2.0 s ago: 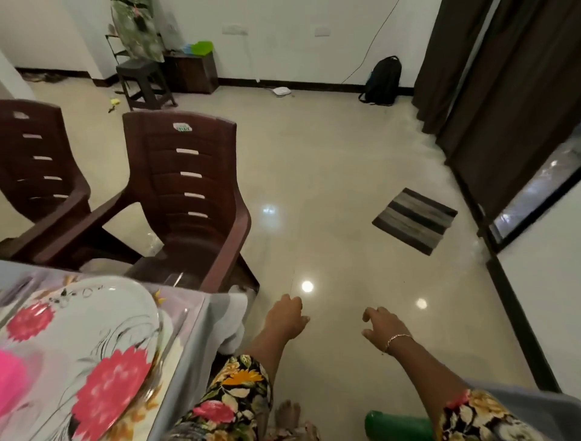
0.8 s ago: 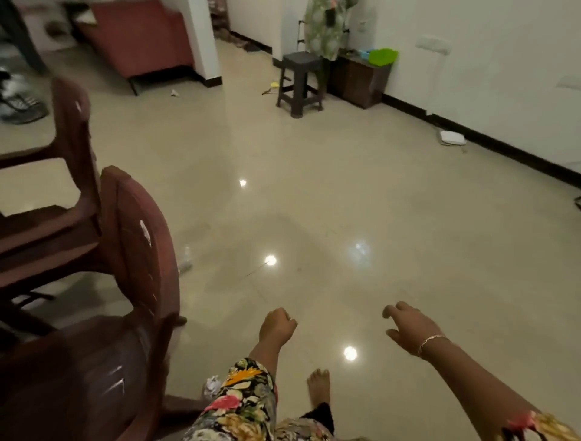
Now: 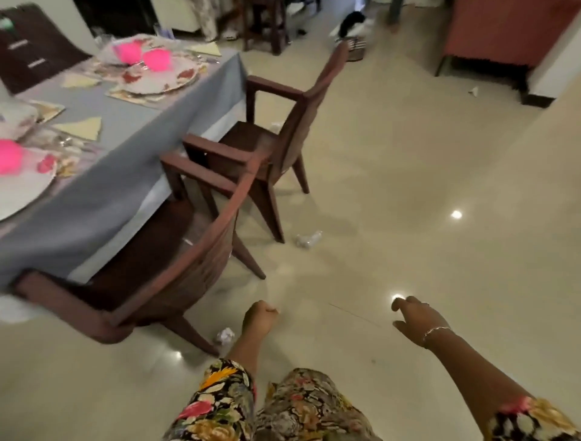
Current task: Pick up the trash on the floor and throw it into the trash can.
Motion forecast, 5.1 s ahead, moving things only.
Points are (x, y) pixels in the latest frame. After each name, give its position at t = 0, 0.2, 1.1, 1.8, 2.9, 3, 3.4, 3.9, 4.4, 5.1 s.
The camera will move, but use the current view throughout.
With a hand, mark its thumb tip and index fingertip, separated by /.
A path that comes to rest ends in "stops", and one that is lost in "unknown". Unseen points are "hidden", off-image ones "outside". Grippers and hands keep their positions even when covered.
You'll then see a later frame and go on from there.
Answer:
crumpled white paper ball: (225, 336) (225, 336) (229, 331) (250, 319) (274, 293) (274, 286) (275, 270) (298, 292) (280, 317) outside
crumpled clear plastic wrapper: (309, 240) (309, 240) (309, 240) (309, 240) (303, 253) (299, 251) (292, 251) (317, 267) (331, 252) outside
left hand: (276, 308)/(270, 314) (261, 319)/(254, 324) (244, 329)/(233, 329) (258, 322)/(249, 314) (281, 296)/(276, 286) (281, 290)/(276, 280) (283, 271)/(275, 264) (304, 290)/(297, 280) (301, 318)/(283, 305) outside
right hand: (391, 316)/(391, 302) (355, 288)/(351, 277) (282, 290)/(279, 285) (280, 282)/(277, 277) (305, 259)/(305, 247) (302, 257)/(301, 245) (293, 261)/(294, 249) (320, 278)/(322, 265) (338, 266)/(334, 248) outside/(122, 440)

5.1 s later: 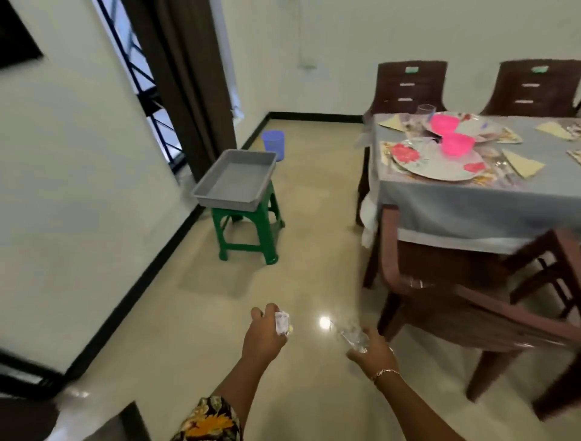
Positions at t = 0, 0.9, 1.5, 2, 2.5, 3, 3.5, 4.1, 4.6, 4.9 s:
crumpled white paper ball: (282, 323) (272, 180) (288, 132) (302, 104) (281, 94) (271, 90) (273, 100) (265, 98) hidden hidden
crumpled clear plastic wrapper: (353, 336) (306, 175) (316, 123) (325, 96) (302, 86) (292, 86) (287, 91) (269, 98) hidden hidden
left hand: (285, 334)/(277, 313) (273, 181)/(269, 174) (289, 133)/(286, 128) (304, 104)/(300, 100) (283, 94)/(278, 92) (274, 89)/(269, 90) (272, 98)/(268, 103) (262, 99)/(260, 100) (282, 91)/(281, 92) (315, 85)/(315, 87)
right hand: (347, 355)/(358, 333) (301, 186)/(313, 181) (313, 129)/(322, 125) (323, 100)/(329, 99) (302, 89)/(305, 88) (292, 87)/(294, 87) (285, 92)/(289, 93) (272, 94)/(277, 96) (299, 89)/(304, 91) (327, 87)/(333, 90)

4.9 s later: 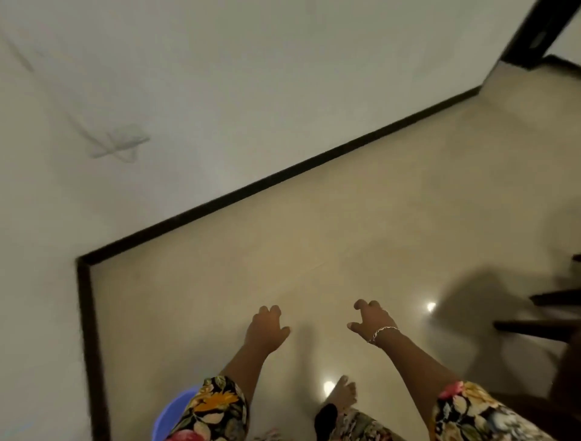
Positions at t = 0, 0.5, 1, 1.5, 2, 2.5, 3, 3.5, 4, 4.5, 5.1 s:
left hand: (290, 326)/(278, 313) (441, 230)/(431, 221) (491, 146)/(485, 143) (580, 118)/(576, 118) outside outside outside outside outside outside outside
right hand: (348, 322)/(357, 305) (476, 254)/(484, 250) (530, 178)/(541, 183) outside outside outside outside outside outside outside outside

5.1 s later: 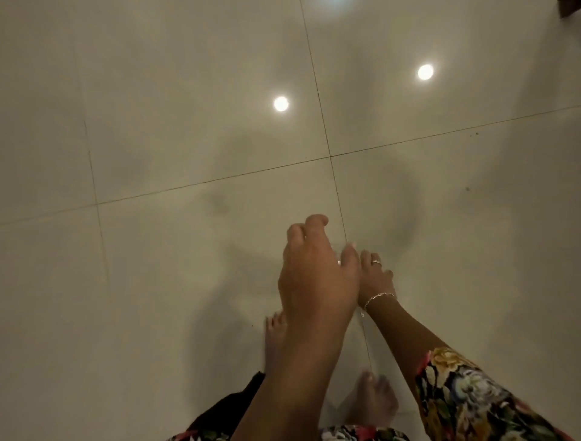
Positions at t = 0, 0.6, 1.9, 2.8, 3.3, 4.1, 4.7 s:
long clear plastic wrapper: (391, 306) (508, 394) hidden hidden hidden hidden hidden
left hand: (345, 233)/(324, 204) outside/(491, 387) unknown
right hand: (356, 279)/(353, 258) outside/(556, 386) unknown

